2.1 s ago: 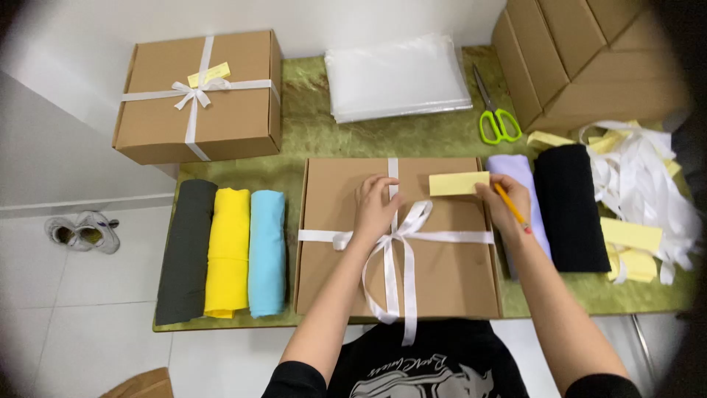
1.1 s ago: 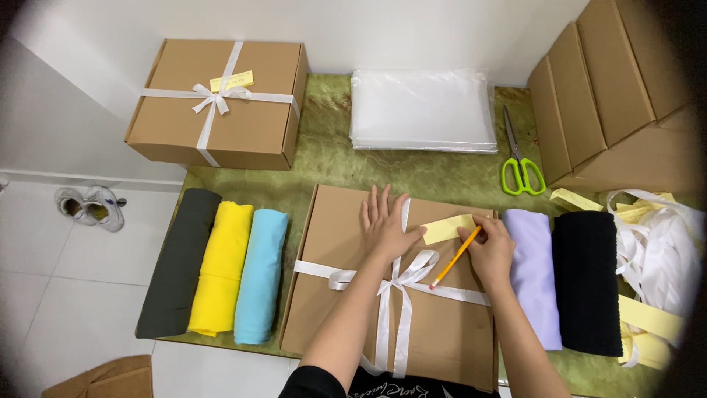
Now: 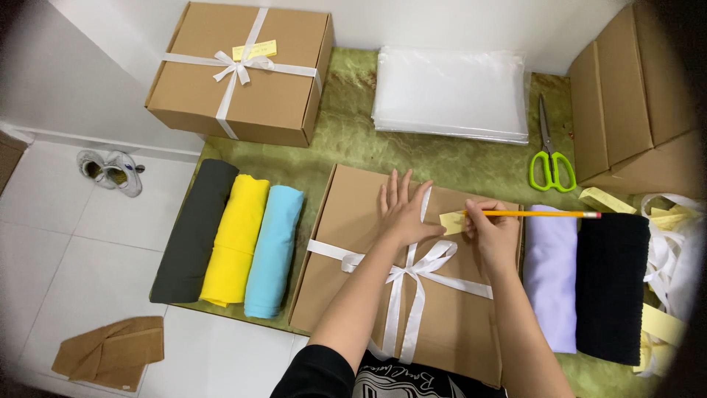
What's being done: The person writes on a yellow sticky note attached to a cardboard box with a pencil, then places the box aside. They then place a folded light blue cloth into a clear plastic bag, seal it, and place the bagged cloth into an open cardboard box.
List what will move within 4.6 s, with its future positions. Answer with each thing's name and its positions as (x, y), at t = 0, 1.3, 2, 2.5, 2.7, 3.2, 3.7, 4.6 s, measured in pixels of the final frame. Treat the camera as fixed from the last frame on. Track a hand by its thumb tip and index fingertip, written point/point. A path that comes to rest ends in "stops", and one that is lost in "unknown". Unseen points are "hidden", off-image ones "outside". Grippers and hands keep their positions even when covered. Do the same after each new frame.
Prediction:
orange pencil: (532, 213) (504, 231) (506, 234) (509, 235) (513, 236) (523, 235) stops
right hand: (468, 201)/(473, 209) (452, 221)/(453, 218) (454, 221)/(454, 218) (457, 219)/(457, 216) (461, 220)/(460, 217) (467, 217)/(468, 213) stops

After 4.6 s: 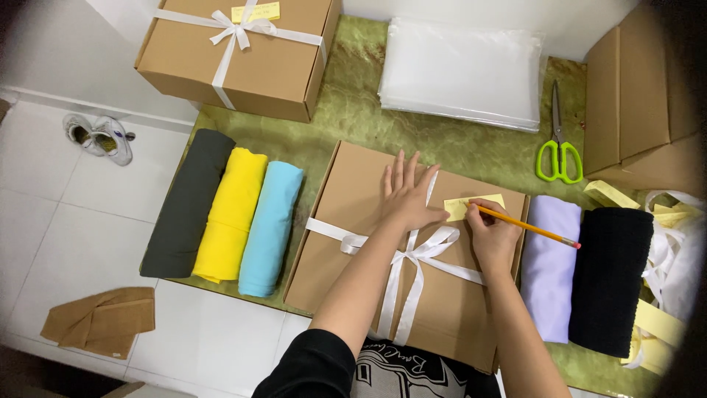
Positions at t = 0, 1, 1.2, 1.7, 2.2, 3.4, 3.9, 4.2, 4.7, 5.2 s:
orange pencil: (525, 226) (523, 225) (523, 224) (523, 225) (527, 225) (535, 227) (537, 228) (538, 229) (540, 229) (548, 229)
right hand: (472, 208)/(471, 203) (475, 207)/(475, 202) (475, 209)/(475, 205) (476, 208)/(475, 205) (480, 207)/(479, 203) (483, 206)/(483, 201) (490, 206)/(488, 201) (490, 206)/(488, 202) (493, 205)/(491, 200) (497, 206)/(497, 201)

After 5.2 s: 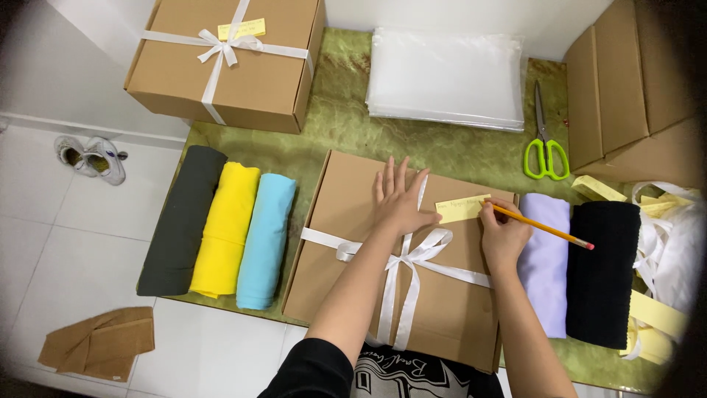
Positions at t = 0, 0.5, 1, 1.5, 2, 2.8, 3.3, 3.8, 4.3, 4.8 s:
orange pencil: (539, 226) (542, 225) (544, 225) (539, 235) (500, 233) (507, 233) (561, 237) (516, 233) stops
right hand: (488, 206)/(488, 201) (493, 204)/(492, 200) (495, 205)/(494, 199) (489, 207)/(490, 201) (449, 217)/(447, 212) (457, 216)/(454, 210) (502, 208)/(501, 201) (465, 209)/(466, 202) (457, 217)/(457, 211) (459, 217)/(457, 211)

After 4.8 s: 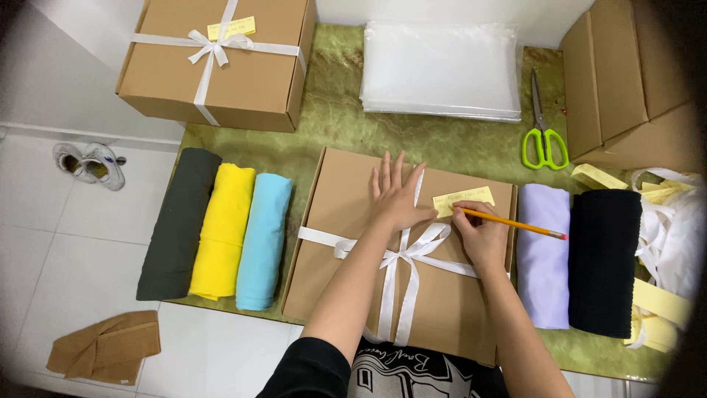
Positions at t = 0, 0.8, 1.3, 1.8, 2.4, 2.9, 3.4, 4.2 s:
orange pencil: (509, 222) (513, 222) (514, 225) (515, 225) (514, 225) (518, 226) (515, 226) (528, 223)
right hand: (456, 211)/(454, 205) (459, 209)/(457, 204) (461, 210)/(459, 205) (462, 210)/(460, 205) (466, 208)/(464, 203) (466, 209)/(465, 204) (467, 207)/(466, 201) (475, 208)/(472, 204)

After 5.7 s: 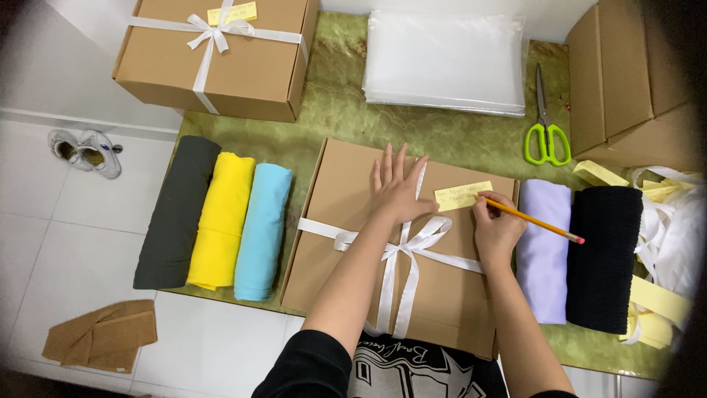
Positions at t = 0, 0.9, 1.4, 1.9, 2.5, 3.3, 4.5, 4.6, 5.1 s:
yellow sticky note: (463, 196) (463, 196) (463, 195) (464, 195) (470, 196) (466, 190) (466, 204) (465, 204) (434, 204)
orange pencil: (530, 219) (538, 222) (535, 221) (535, 221) (592, 202) hidden (604, 340) stops
left hand: (440, 209)/(424, 156) (440, 209)/(425, 157) (439, 210)/(425, 157) (439, 209)/(426, 156) (443, 211)/(436, 173) (440, 191)/(435, 189) (409, 217)/(398, 214) stops
right hand: (483, 200)/(481, 196) (487, 198)/(486, 192) (491, 197)/(489, 193) (490, 199)/(489, 196) (531, 218)/(514, 223) (624, 300)/(642, 290) (491, 209)/(497, 206) (487, 210)/(494, 207) (460, 209)/(462, 204)

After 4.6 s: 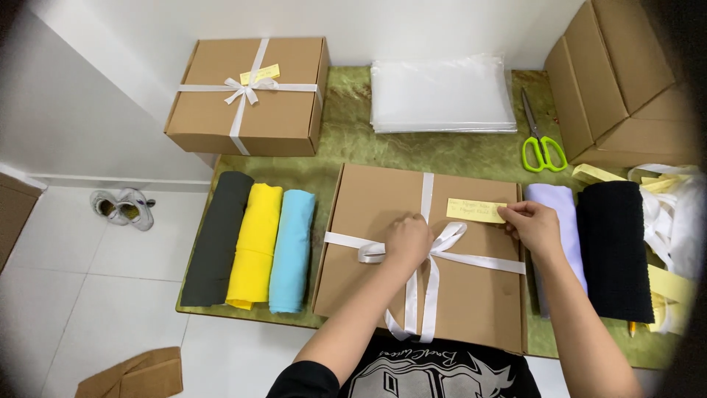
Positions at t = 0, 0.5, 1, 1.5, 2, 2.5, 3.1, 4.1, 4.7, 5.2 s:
cardboard box with white ribbon: (423, 251) (423, 251) (423, 251) (423, 251) (423, 251) (426, 248) (430, 194) (229, 57) (237, 60) (237, 60)
yellow sticky note: (476, 211) (448, 213) (440, 216) (440, 216) (441, 214) (443, 214) (439, 151) (240, 27) (254, 35) (254, 35)
left hand: (429, 229)/(417, 228) (425, 228)/(418, 227) (427, 241)/(428, 219) (429, 247)/(426, 221) (420, 252)/(415, 224) (352, 246)/(332, 225) (304, 211)/(315, 210) (195, 132)/(178, 129) (220, 133)/(212, 126) (325, 158)/(321, 151)
right hand: (498, 214)/(504, 211) (472, 215)/(474, 210) (461, 213)/(464, 208) (440, 223)/(469, 193) (514, 245)/(528, 230) (510, 302)/(506, 308) (539, 249)/(525, 243) (300, 79)/(311, 90) (331, 91)/(335, 91) (450, 138)/(450, 136)

